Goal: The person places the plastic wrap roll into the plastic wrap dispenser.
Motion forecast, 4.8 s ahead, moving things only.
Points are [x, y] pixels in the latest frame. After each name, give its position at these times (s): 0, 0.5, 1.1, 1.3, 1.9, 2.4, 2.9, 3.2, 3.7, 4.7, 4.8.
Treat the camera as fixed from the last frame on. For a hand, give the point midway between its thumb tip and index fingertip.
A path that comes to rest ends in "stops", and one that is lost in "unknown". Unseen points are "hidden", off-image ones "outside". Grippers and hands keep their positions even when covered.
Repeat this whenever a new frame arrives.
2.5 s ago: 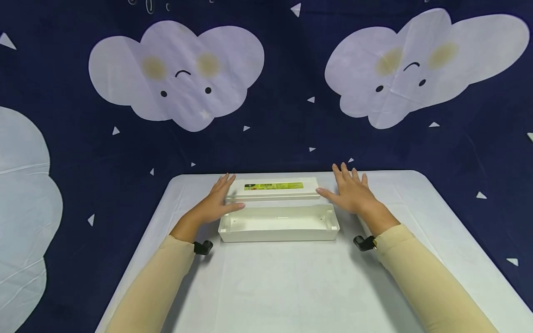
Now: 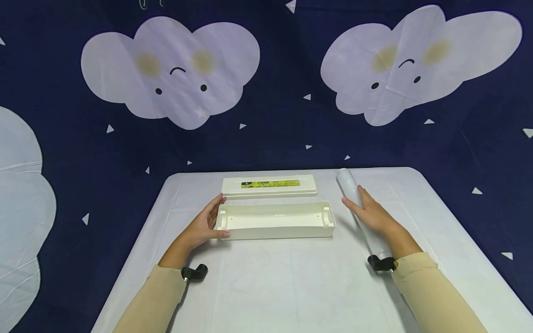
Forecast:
plastic wrap roll: [361, 211] [361, 211] [361, 211] [360, 211] [361, 211] [361, 211] [361, 211] [361, 210] [362, 206] [353, 195] [350, 194]
right hand: [354, 192] [354, 197] [353, 203] [354, 205] [358, 206] [361, 204] [361, 204] [361, 204] [362, 199] [351, 187] [348, 187]

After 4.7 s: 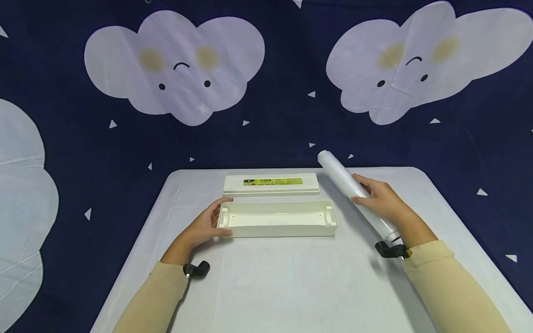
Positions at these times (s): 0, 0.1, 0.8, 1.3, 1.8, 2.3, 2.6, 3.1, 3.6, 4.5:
plastic wrap roll: [356, 194] [354, 193] [345, 193] [337, 192] [328, 195] [321, 197] [315, 200] [309, 204] [303, 206] [294, 209]
right hand: [354, 186] [352, 186] [342, 187] [335, 187] [325, 191] [318, 193] [312, 197] [307, 202] [302, 204] [293, 209]

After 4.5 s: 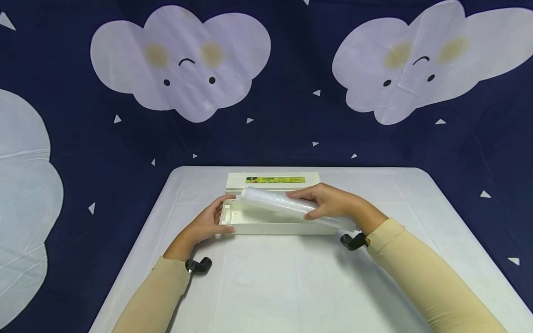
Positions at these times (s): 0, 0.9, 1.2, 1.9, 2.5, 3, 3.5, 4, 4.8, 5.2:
plastic wrap roll: [297, 208] [293, 211] [293, 211] [288, 213] [285, 213] [283, 212] stops
right hand: [297, 208] [296, 211] [295, 212] [289, 212] [286, 212] [284, 213] [279, 213] stops

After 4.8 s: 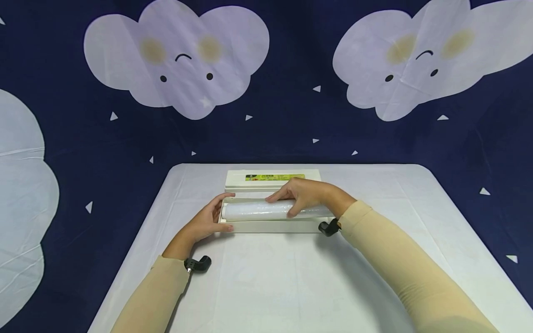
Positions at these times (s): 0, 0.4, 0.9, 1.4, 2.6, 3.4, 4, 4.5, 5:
right hand: [279, 211] [278, 211] [278, 211] [279, 212] [280, 214] [280, 214] [283, 210] [291, 206] [299, 198]

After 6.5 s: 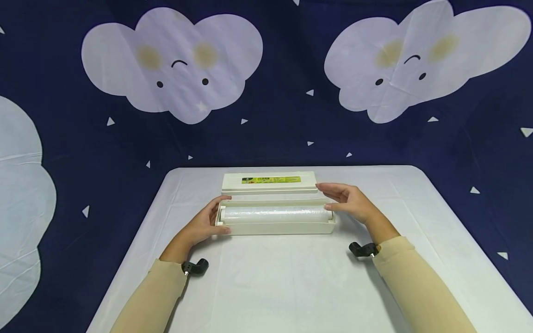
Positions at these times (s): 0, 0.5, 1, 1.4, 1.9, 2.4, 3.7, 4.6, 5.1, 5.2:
left hand: [230, 215] [230, 215] [230, 214] [230, 214] [230, 214] [230, 214] [213, 191] [211, 180] [223, 178] [225, 178]
right hand: [323, 196] [324, 205] [324, 210] stops

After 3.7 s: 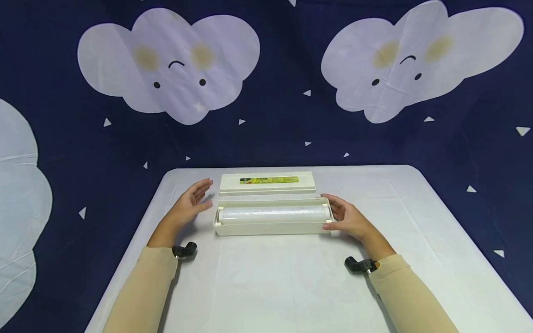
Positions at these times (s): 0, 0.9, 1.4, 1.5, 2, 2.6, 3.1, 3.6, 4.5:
left hand: [211, 192] [209, 181] [221, 178] [222, 179] [228, 181] [231, 182] stops

